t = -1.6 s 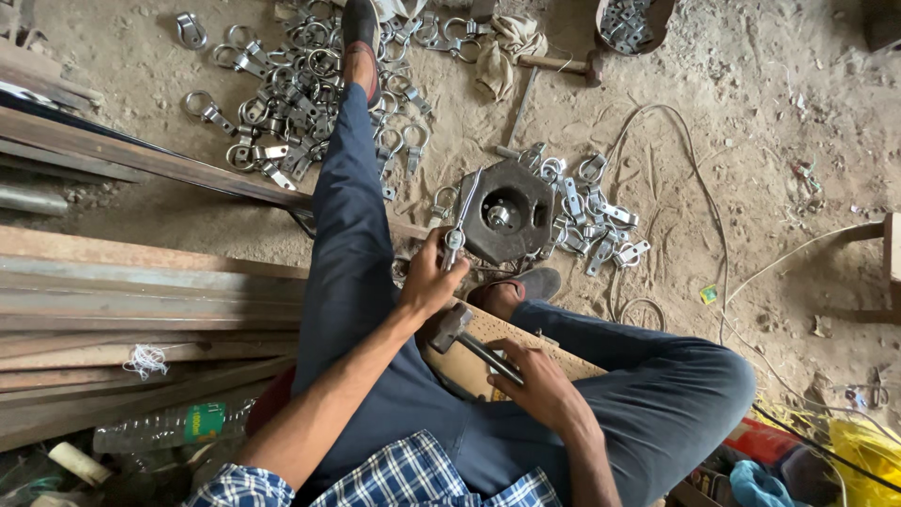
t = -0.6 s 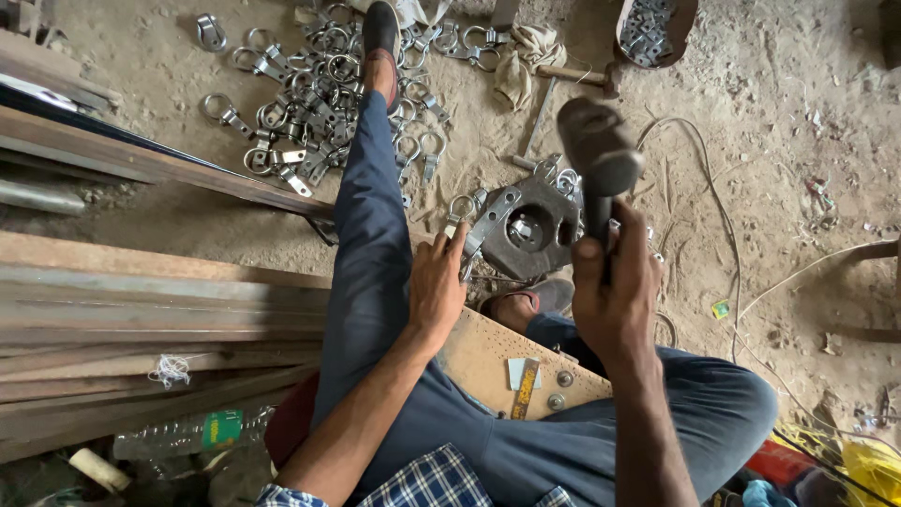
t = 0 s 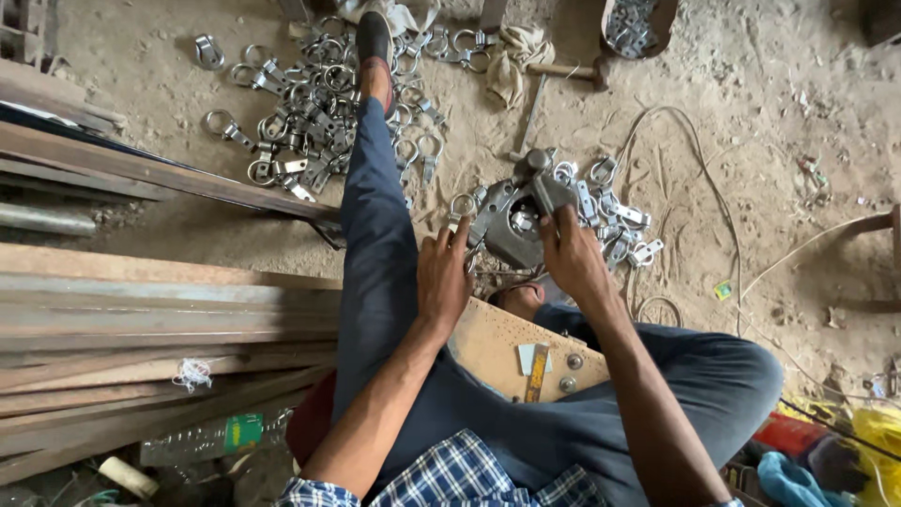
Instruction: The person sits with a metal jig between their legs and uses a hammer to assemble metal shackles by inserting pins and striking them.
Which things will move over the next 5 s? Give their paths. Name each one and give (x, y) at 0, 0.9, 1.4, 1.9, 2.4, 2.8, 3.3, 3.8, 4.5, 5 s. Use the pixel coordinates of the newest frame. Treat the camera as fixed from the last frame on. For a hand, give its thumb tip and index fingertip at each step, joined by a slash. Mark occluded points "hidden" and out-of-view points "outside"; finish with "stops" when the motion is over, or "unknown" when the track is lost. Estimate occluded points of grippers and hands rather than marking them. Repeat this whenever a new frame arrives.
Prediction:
dark-handled steel hammer: (545, 194) (537, 188) (525, 195) (553, 243) (555, 233) (662, 146) (528, 197) (628, 153) (654, 123) (563, 198)
left hand: (463, 276)/(462, 216) (458, 271)/(466, 215) (460, 271)/(467, 216) (477, 247)/(464, 223) (455, 225)/(465, 237) (454, 223)/(469, 237) (456, 229)/(461, 244) (466, 227)/(462, 238) stops
right hand: (545, 225)/(552, 220) (561, 230)/(547, 187) (540, 245)/(537, 201) (557, 281)/(563, 245) (560, 271)/(567, 239) (614, 217)/(636, 184) (545, 240)/(540, 201) (596, 216)/(617, 184) (615, 201)/(648, 162) (566, 245)/(568, 199)

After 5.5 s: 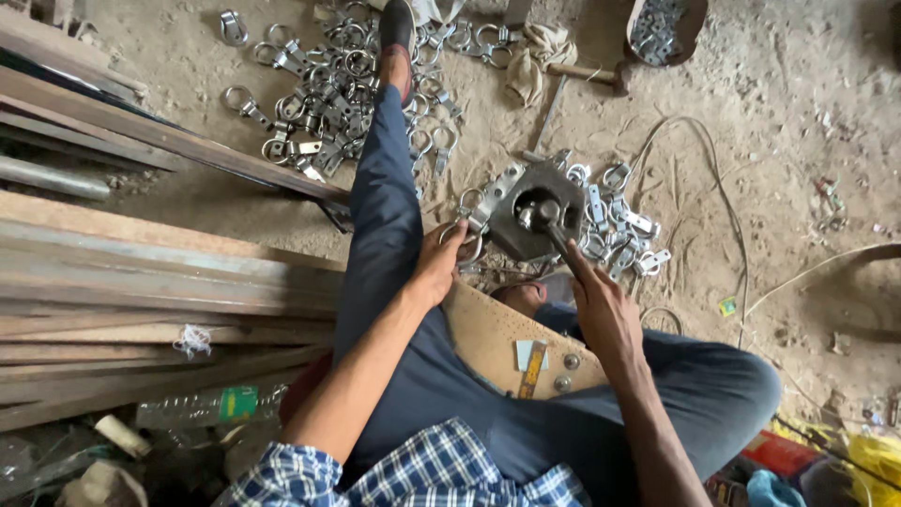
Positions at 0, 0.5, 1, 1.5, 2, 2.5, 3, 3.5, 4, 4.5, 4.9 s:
dark-handled steel hammer: (556, 235) (560, 237) (560, 240) (561, 243) (559, 242) (591, 202) (551, 180) (585, 240) stops
steel ring shackle with flat strap: (481, 214) (487, 209) (483, 207) (492, 212) (483, 216) (484, 215) (489, 218) (488, 216) (485, 218) (493, 229) (495, 223)
left hand: (466, 223)/(471, 228) (473, 222)/(476, 231) (478, 220)/(468, 221) (485, 230)/(478, 213) (472, 219)/(472, 221) (470, 217)/(472, 230) (472, 225)/(469, 232) (477, 224)/(459, 221) (481, 248)/(463, 208) (476, 220)/(478, 219) (485, 234)/(480, 231)
right hand: (573, 280)/(572, 238) (572, 286)/(576, 243) (570, 283)/(573, 239) (572, 286)/(574, 243) (571, 284)/(574, 242) (600, 261)/(604, 223) (564, 237)/(570, 191) (582, 283)/(599, 249) (588, 283)/(605, 246) stops

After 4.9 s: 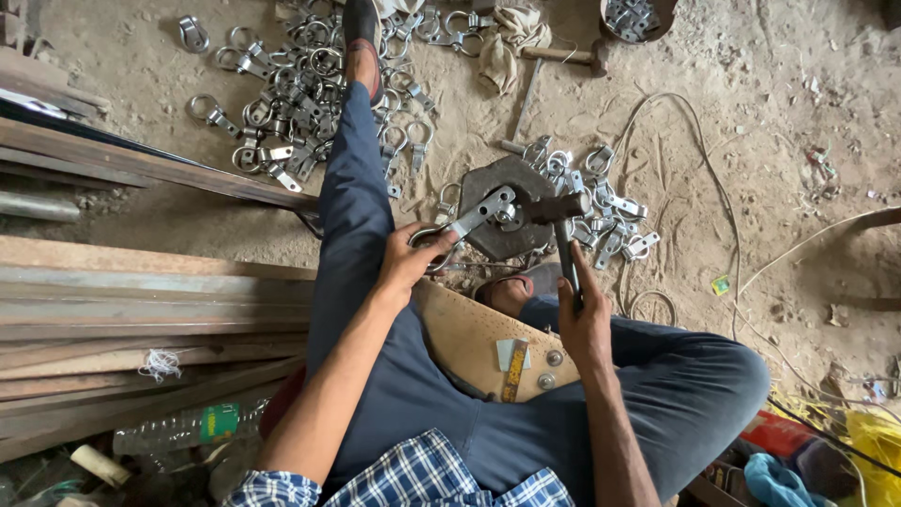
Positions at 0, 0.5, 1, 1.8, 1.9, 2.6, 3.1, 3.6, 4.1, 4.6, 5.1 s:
dark-handled steel hammer: (562, 235) (565, 235) (563, 233) (508, 192) (503, 192) (519, 180) (500, 186) (509, 183) (598, 144) (526, 186) (534, 212)
steel ring shackle with flat strap: (465, 224) (457, 213) (453, 205) (452, 208) (454, 206) (452, 210) (457, 198) (457, 201) (460, 199) (455, 198) (459, 205)
left hand: (454, 236)/(451, 233) (441, 224)/(442, 225) (439, 218)/(439, 227) (439, 222)/(439, 230) (439, 223)/(439, 232) (443, 220)/(443, 229) (444, 210)/(445, 215) (445, 208)/(442, 215) (443, 202)/(443, 202) stops
right hand: (563, 278)/(577, 240) (564, 279)/(579, 241) (562, 277)/(577, 240) (526, 240)/(524, 198) (525, 246)/(520, 204) (541, 233)/(534, 193) (531, 231)/(521, 192) (530, 229)/(523, 186) (563, 224)/(577, 184) (532, 247)/(535, 206) (541, 268)/(548, 221)

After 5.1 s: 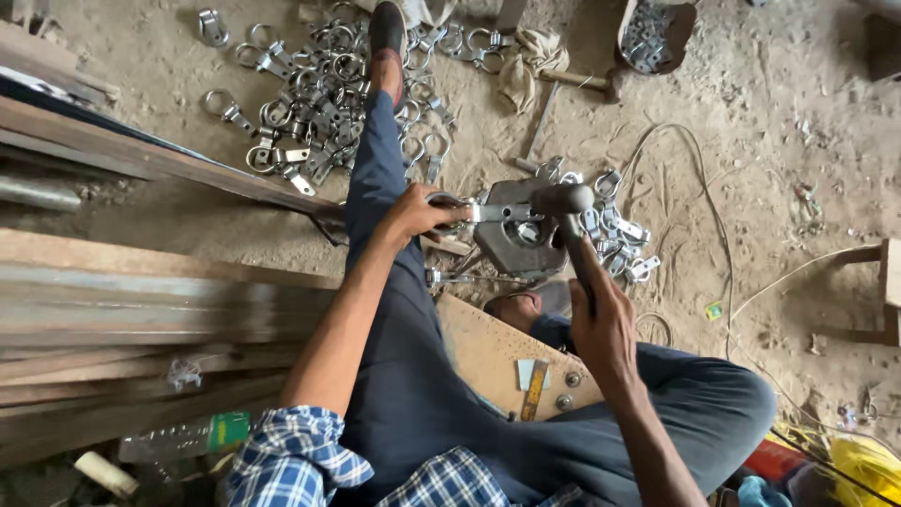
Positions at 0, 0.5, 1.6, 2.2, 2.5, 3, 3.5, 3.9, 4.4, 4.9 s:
dark-handled steel hammer: (570, 230) (582, 210) (591, 231) (593, 228) (599, 234) (596, 228) (522, 233) (548, 220) (516, 236) (572, 216)
steel ring shackle with flat strap: (481, 214) (471, 202) (483, 223) (493, 226) (486, 232) (473, 227) (472, 231) (468, 231) stops
left hand: (465, 214)/(458, 211) (447, 201)/(456, 217) (464, 234)/(469, 211) (480, 248)/(479, 213) (471, 262)/(475, 212) (452, 258)/(461, 204) (451, 263)/(458, 210) (444, 257)/(454, 210) (441, 262)/(449, 211) (435, 257)/(444, 209)
right hand: (573, 285)/(585, 240) (548, 256)/(570, 253) (570, 247)/(569, 260) (575, 246)/(574, 262) (573, 249)/(576, 266) (598, 277)/(610, 244) (527, 296)/(531, 242) (552, 281)/(559, 240) (529, 286)/(529, 243) (560, 275)/(573, 239)

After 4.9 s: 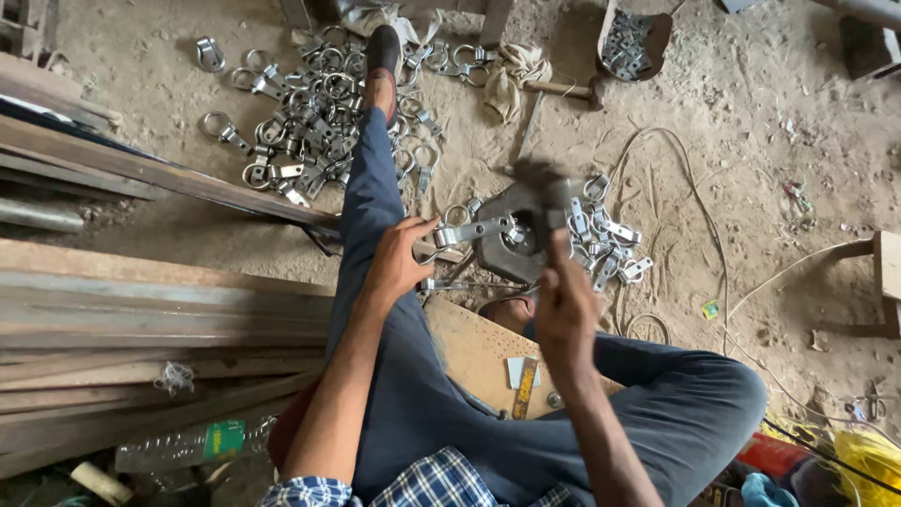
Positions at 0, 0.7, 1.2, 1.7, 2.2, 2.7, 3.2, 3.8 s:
dark-handled steel hammer: (553, 211) (563, 222) (506, 245) (556, 238) (569, 236) (565, 238) (552, 246) (549, 244)
steel ring shackle with flat strap: (455, 235) (452, 233) (451, 233) (461, 233) (462, 221) (466, 230) (464, 227) (476, 222)
left hand: (431, 262)/(437, 216) (433, 259)/(437, 214) (437, 264)/(437, 215) (466, 259)/(459, 236) (473, 259)/(471, 237) (474, 271)/(477, 234) (471, 263)/(466, 235) (471, 244)/(460, 230)
right hand: (546, 269)/(555, 232) (561, 282)/(570, 244) (526, 292)/(523, 252) (545, 278)/(577, 243) (556, 272)/(567, 264) (551, 277)/(571, 257) (553, 279)/(571, 254) (554, 279)/(572, 246)

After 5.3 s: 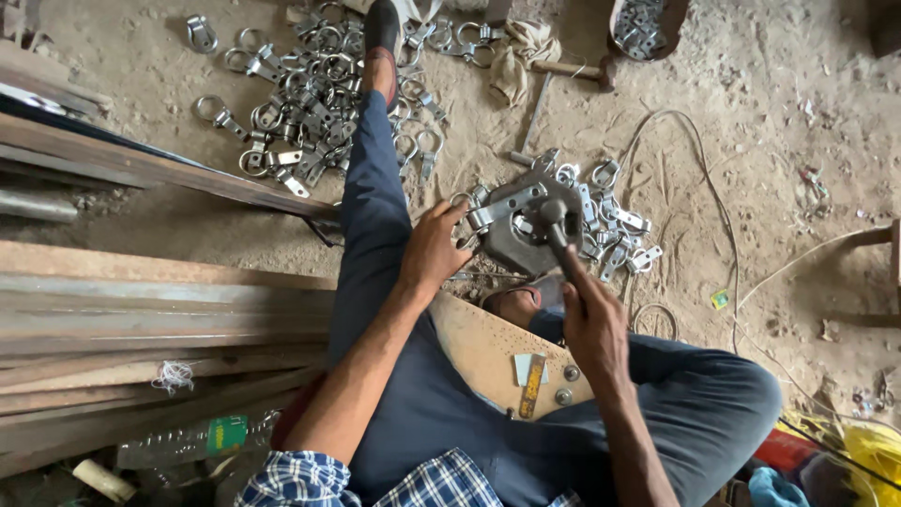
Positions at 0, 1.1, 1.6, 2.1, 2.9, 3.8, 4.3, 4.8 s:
dark-handled steel hammer: (558, 238) (635, 231) (613, 194) (548, 198) (580, 229) (600, 223) stops
steel ring shackle with flat strap: (487, 215) (483, 214) (476, 216) (475, 217) (469, 215) (475, 230) (437, 208) (444, 201)
left hand: (468, 247)/(464, 200) (466, 247)/(460, 203) (462, 245)/(456, 206) (461, 245)/(456, 205) (463, 249)/(453, 218) (472, 266)/(477, 235) (448, 235)/(461, 224) (454, 216)/(440, 213)
right hand: (573, 284)/(577, 246) (587, 278)/(605, 250) (607, 269)/(621, 230) (570, 259)/(566, 215) (568, 273)/(590, 247) (568, 258)/(586, 245) (568, 262)/(587, 256) (567, 262)/(586, 257)

